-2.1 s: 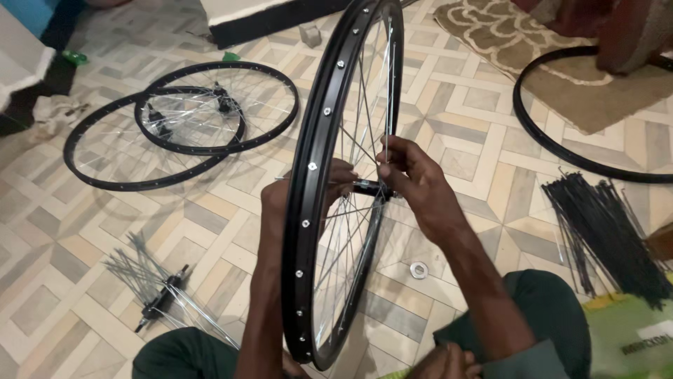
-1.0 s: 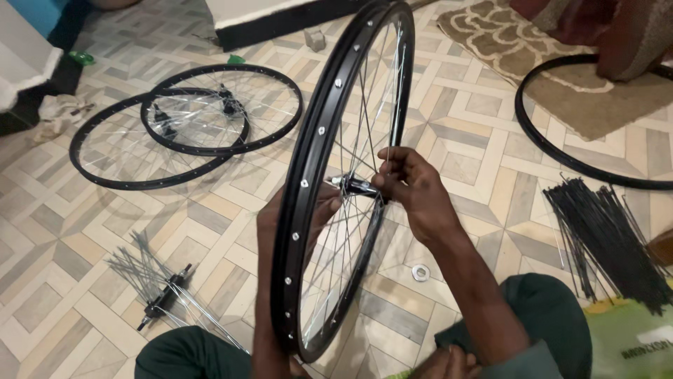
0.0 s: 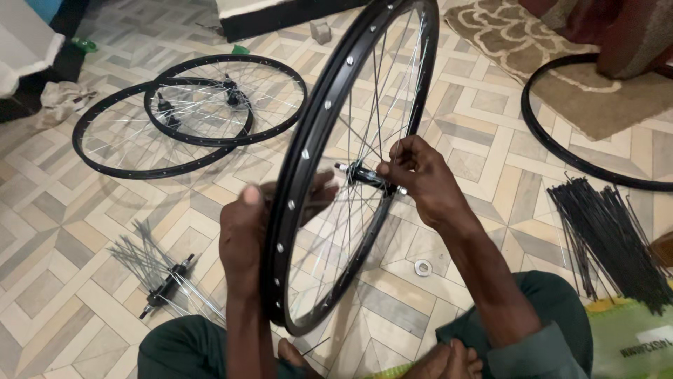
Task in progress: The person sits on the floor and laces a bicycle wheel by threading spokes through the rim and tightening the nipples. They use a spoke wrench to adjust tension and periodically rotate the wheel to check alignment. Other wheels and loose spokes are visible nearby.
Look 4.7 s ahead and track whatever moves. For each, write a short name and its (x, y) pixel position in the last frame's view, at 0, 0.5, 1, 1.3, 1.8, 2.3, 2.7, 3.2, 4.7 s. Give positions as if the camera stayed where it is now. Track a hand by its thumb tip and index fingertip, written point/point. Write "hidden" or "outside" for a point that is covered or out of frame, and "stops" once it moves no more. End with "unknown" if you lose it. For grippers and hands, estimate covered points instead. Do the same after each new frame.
black-rimmed spoked bicycle wheel: (354, 171) (358, 160) (351, 153) (339, 153) (322, 158) (347, 156) (424, 132) (394, 110) (356, 134)
left hand: (363, 225)/(389, 231) (220, 149)/(271, 154) (191, 196)/(288, 132) (283, 164)/(268, 110) (254, 187)/(236, 141) (363, 169)/(339, 122) (341, 86)/(303, 24) (408, 22)/(361, 11) outside/(346, 38)
right hand: (379, 167)/(393, 157) (382, 161)/(393, 151) (377, 157)/(388, 149) (389, 154)/(388, 144) (375, 191)/(382, 177) (382, 250)/(399, 186) (498, 202)/(515, 145) (540, 130)/(552, 125) (386, 113)/(391, 92)

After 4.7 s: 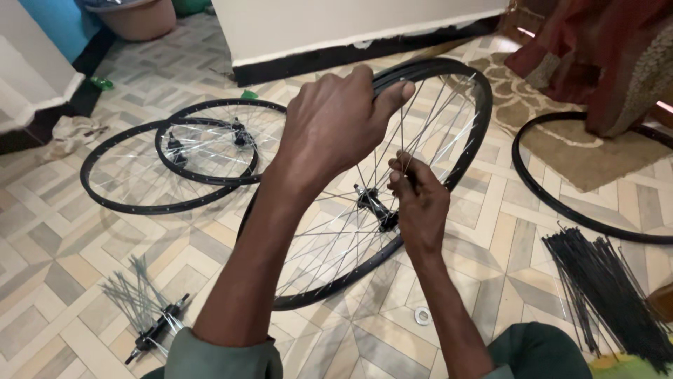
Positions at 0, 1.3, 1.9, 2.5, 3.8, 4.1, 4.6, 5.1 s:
black-rimmed spoked bicycle wheel: (368, 189) (372, 196) (365, 195) (374, 189) (386, 205) (364, 203) (379, 213) (369, 212)
left hand: (411, 83)/(364, 110) (413, 86)/(388, 108) (402, 104)/(389, 105) (412, 121)/(394, 91) (422, 136)/(388, 136) (390, 115)/(372, 96) (423, 122)/(404, 119) (397, 122)/(383, 113)
right hand: (395, 171)/(400, 152) (391, 185)/(384, 178) (381, 183)/(380, 175) (383, 181)/(382, 174) (440, 168)/(441, 166) (407, 238)/(411, 242) (427, 204)/(433, 204) (425, 219)/(430, 221)

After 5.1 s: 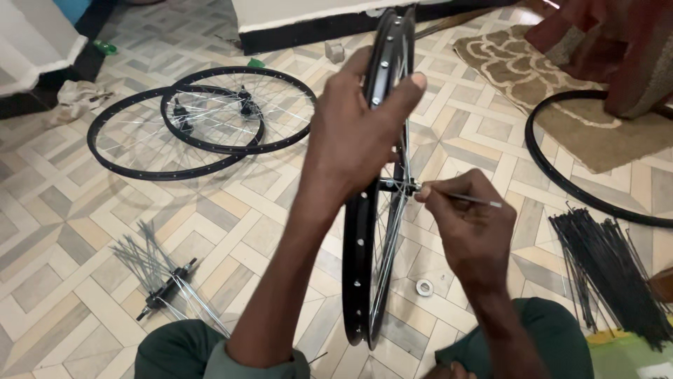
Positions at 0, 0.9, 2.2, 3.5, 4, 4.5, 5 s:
black-rimmed spoked bicycle wheel: (379, 179) (391, 231) (374, 239) stops
left hand: (414, 83)/(398, 75) (413, 318)/(441, 287) (350, 260)/(342, 245) (346, 253)/(345, 248) (357, 237)/(351, 233) (339, 263)/(339, 264) (356, 266)/(361, 269)
right hand: (434, 190)/(439, 192) (485, 239)/(480, 234) (443, 301)/(446, 295) (444, 300)/(447, 296) (466, 288)/(446, 273) (479, 284)/(443, 272) (420, 276)/(396, 278)

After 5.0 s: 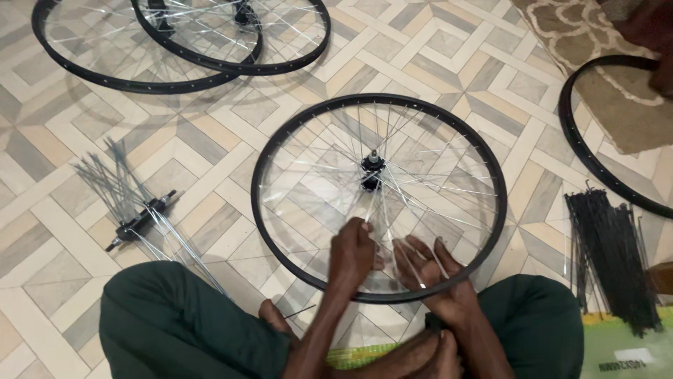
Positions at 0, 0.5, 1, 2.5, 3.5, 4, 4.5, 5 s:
black-rimmed spoked bicycle wheel: (379, 196) (373, 197) (379, 194) (467, 52) stops
black-rimmed spoked bicycle wheel: (231, 21) (231, 21) (231, 21) (231, 21) (231, 21) (179, 7) (199, 63) (176, 96)
black-rimmed spoked bicycle wheel: (147, 32) (147, 32) (147, 32) (147, 32) (147, 32) (92, 17) (90, 70) (145, 119)
left hand: (368, 225)/(372, 227) (363, 230)/(366, 221) (369, 236)/(372, 234) (298, 222)/(312, 230) (275, 185)/(285, 185) (286, 195)/(292, 195) (228, 193)/(244, 188) (221, 196)/(225, 203)
right hand: (436, 242)/(409, 241) (416, 241)/(411, 222) (424, 228)/(420, 219) (494, 146)/(507, 140) (263, 95)/(268, 60) (213, 93)/(235, 80) (234, 146)/(259, 145) (222, 181)/(240, 178)

